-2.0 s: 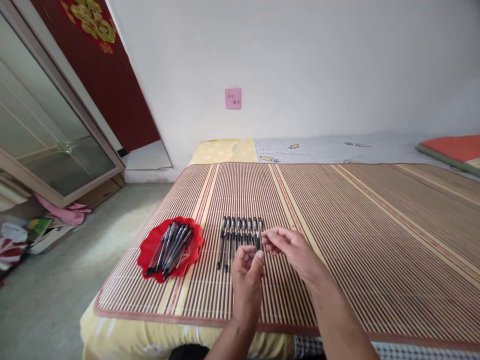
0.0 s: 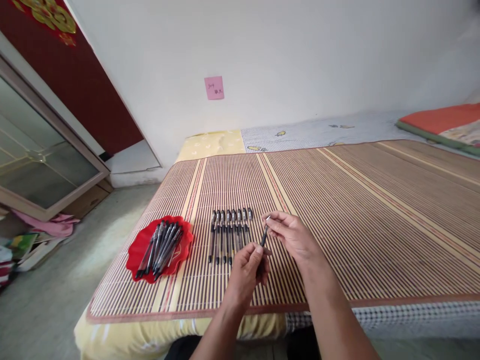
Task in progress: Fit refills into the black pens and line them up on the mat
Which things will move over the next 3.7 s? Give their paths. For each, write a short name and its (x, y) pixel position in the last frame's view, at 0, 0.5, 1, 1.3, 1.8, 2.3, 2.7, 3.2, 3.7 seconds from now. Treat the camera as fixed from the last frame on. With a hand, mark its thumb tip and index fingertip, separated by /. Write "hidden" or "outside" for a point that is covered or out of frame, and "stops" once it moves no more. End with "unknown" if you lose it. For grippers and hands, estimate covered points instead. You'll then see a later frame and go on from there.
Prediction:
black pen with clear barrel: (261, 250) (251, 245) (243, 248) (256, 260) (258, 248) (261, 252) (262, 247) stops
thin black pen refill: (266, 227) (277, 228) (266, 230) (270, 234) hidden hidden hidden hidden hidden
left hand: (264, 244)/(268, 257) (264, 243)/(261, 246) (260, 244)/(257, 251) (260, 245)/(265, 259) (255, 240)/(259, 253) (256, 242)/(260, 247) (252, 253)/(260, 246) (262, 266)/(266, 258) (259, 264)/(266, 257)
right hand: (266, 220)/(264, 217) (286, 206)/(287, 203) (275, 215)/(273, 211) (279, 220)/(273, 217) (255, 225)/(257, 230) (259, 227)/(261, 230) (257, 225)/(258, 229) (261, 235)/(257, 230) (262, 233)/(255, 227)

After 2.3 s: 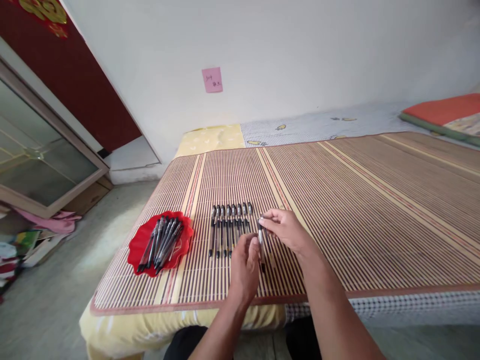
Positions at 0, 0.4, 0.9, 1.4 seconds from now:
left hand: (255, 236)/(260, 240) (252, 246)/(259, 240) (261, 259)/(266, 251) (258, 257)/(266, 250)

